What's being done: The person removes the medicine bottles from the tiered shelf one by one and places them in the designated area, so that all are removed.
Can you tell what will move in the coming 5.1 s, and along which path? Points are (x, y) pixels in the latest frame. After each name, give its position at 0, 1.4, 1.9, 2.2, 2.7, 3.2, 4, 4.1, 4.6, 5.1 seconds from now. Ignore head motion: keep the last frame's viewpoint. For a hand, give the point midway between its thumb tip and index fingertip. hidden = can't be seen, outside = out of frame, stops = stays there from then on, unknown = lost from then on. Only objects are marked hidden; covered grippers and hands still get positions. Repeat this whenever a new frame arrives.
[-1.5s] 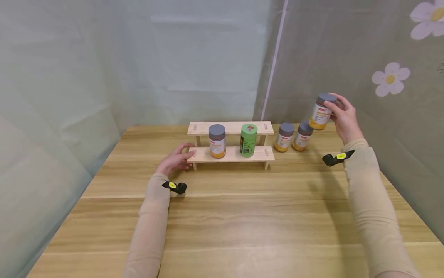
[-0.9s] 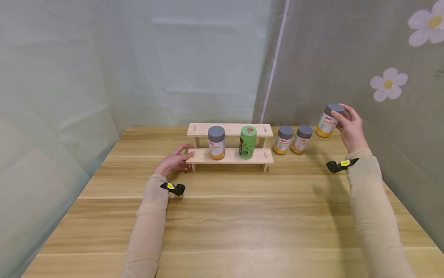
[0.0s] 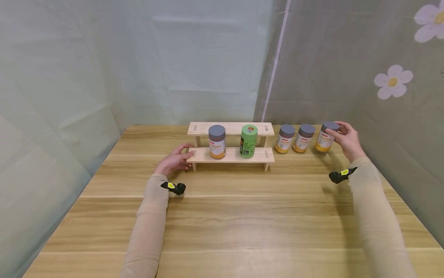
right hand: (325, 126) (321, 128) (321, 128) (320, 129) (324, 127) (330, 118) (320, 116) (317, 117) (310, 120) (303, 121)

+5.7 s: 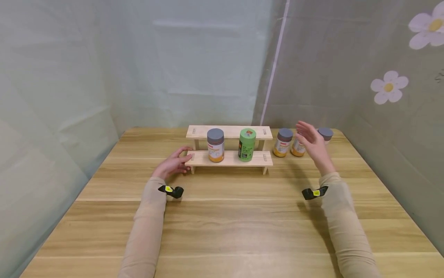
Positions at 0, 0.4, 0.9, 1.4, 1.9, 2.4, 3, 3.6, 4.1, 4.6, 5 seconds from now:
green bottle: (246, 145) (246, 145) (246, 145) (246, 145) (246, 145) (246, 145) (246, 145) (253, 144) (261, 144) (269, 144) (279, 142)
right hand: (290, 127) (288, 127) (276, 130) (261, 134) (250, 133) (242, 135) (241, 136) (247, 134) (256, 133) (266, 134) (275, 132)

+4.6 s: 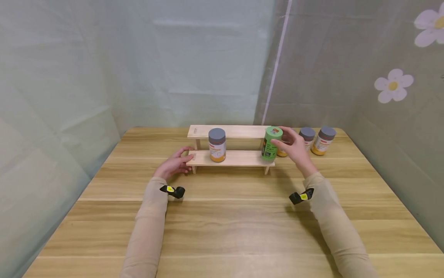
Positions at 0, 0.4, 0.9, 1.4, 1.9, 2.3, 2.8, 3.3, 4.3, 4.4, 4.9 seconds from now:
green bottle: (271, 144) (281, 142) (288, 145) (288, 151) (290, 153) stops
right hand: (267, 133) (277, 132) (285, 136) (285, 143) (287, 144) (287, 145) (287, 146) (286, 146) (283, 134) (281, 133) (267, 135)

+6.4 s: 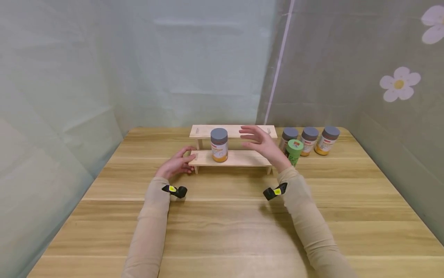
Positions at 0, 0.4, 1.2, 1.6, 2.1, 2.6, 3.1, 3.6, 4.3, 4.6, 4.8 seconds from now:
gray-capped medicine bottle with white and orange label: (219, 145) (219, 145) (219, 145) (220, 145) (220, 145) (221, 146) (224, 144) (230, 146) (240, 147) (247, 145) (252, 143)
right hand: (234, 135) (225, 135) (215, 137) (214, 138) (213, 139) (215, 139) (218, 136) (224, 137) (235, 138) (242, 136) (249, 134)

